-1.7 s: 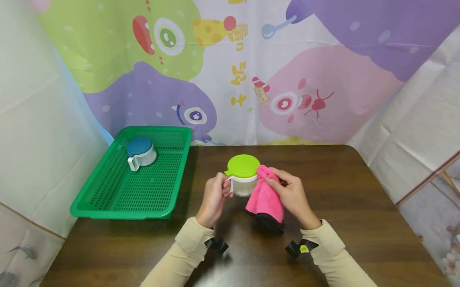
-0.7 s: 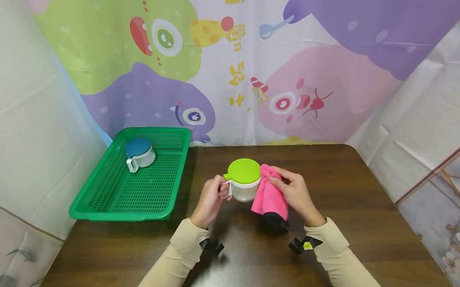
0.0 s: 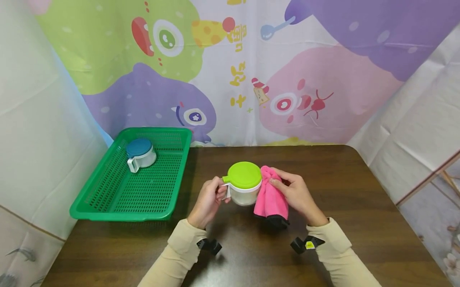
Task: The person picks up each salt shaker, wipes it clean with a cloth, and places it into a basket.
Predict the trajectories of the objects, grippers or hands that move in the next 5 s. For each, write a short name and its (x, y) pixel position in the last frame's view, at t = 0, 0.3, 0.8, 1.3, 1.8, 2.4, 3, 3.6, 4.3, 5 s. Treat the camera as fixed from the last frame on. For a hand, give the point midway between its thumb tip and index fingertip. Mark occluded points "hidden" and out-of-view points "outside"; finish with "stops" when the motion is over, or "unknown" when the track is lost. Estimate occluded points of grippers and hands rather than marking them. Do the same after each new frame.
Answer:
pink and black cloth: (272, 199) (273, 198) (273, 202) (272, 205) (273, 210) (274, 212) (274, 211) (274, 206) (275, 201) (276, 202)

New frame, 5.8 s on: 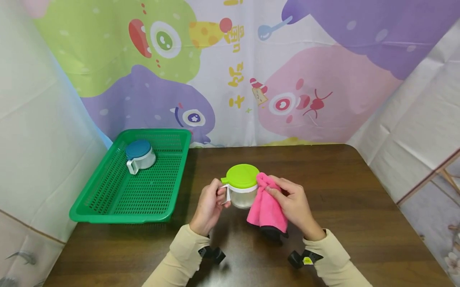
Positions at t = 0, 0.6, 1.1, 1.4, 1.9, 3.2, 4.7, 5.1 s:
shaker with lime green lid: (242, 185) (244, 188) (246, 194) (248, 199) (248, 208) (249, 212) (248, 216) (249, 216)
pink and black cloth: (267, 207) (272, 205) (279, 206) (281, 208) (284, 212) (279, 206) (273, 204) (273, 205)
left hand: (219, 188) (219, 191) (218, 194) (218, 196) (218, 199) stops
right hand: (263, 181) (266, 180) (268, 180) (268, 182) (267, 186) (259, 183) (248, 185) (247, 187)

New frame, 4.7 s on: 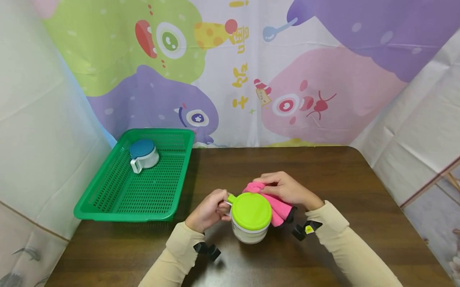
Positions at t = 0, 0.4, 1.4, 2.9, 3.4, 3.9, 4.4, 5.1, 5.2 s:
shaker with lime green lid: (251, 217) (252, 217) (252, 222) (247, 213) (245, 207) (242, 204) (242, 201) (241, 196) (241, 194)
pink and black cloth: (276, 205) (276, 206) (275, 206) (277, 215) (275, 217) (274, 216) (273, 213) (273, 209) (273, 208)
left hand: (222, 200) (224, 199) (225, 200) (220, 194) (218, 191) (216, 190) stops
right hand: (251, 186) (250, 188) (247, 189) (245, 194) (249, 193) (252, 188) (256, 186) (261, 181) (261, 180)

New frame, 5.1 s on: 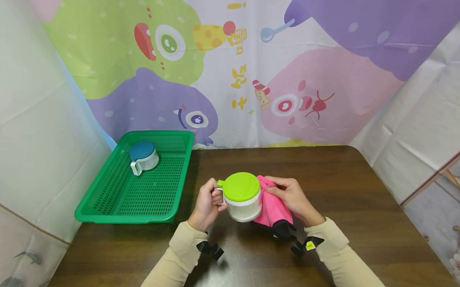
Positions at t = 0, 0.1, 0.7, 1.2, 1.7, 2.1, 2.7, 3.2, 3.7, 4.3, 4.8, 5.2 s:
shaker with lime green lid: (242, 196) (242, 195) (240, 192) (238, 190) (238, 189) (238, 188) (238, 188) (239, 188) (241, 187) (243, 187) stops
pink and black cloth: (274, 209) (273, 208) (273, 207) (272, 207) (270, 209) (272, 206) (273, 204) (275, 202) (279, 199) (283, 195) (282, 190) (280, 190)
right hand: (261, 181) (261, 181) (263, 180) (262, 180) (261, 182) (263, 181) (263, 181) (264, 179) (266, 176) stops

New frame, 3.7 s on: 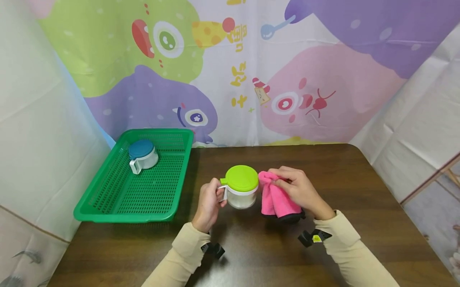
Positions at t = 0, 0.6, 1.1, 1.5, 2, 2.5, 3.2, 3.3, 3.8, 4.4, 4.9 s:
shaker with lime green lid: (241, 186) (242, 186) (245, 187) (245, 188) (245, 192) (245, 194) (244, 195) (243, 195) (242, 196) (244, 200) (245, 203)
pink and black cloth: (279, 198) (283, 194) (282, 189) (279, 189) (280, 195) (279, 200) (272, 204) (271, 203) (268, 204) stops
left hand: (217, 187) (219, 187) (221, 187) (221, 188) (223, 191) (223, 190) (223, 191) (224, 191) (224, 192) (227, 194) (228, 195)
right hand: (266, 175) (267, 173) (266, 170) (264, 173) (260, 182) (260, 185) (253, 187) (252, 188) (250, 187) (246, 185) (245, 185)

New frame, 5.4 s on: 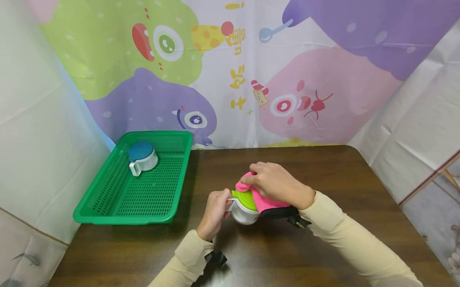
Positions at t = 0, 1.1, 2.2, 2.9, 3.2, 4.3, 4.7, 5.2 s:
pink and black cloth: (266, 200) (277, 203) (276, 208) (272, 213) (268, 214) (265, 212) (266, 209) (271, 204)
left hand: (226, 198) (219, 196) (218, 193) (218, 194) (219, 194) (224, 195) stops
right hand: (245, 182) (253, 181) (254, 189) (248, 193) (244, 194) (240, 190) (242, 185) (248, 180)

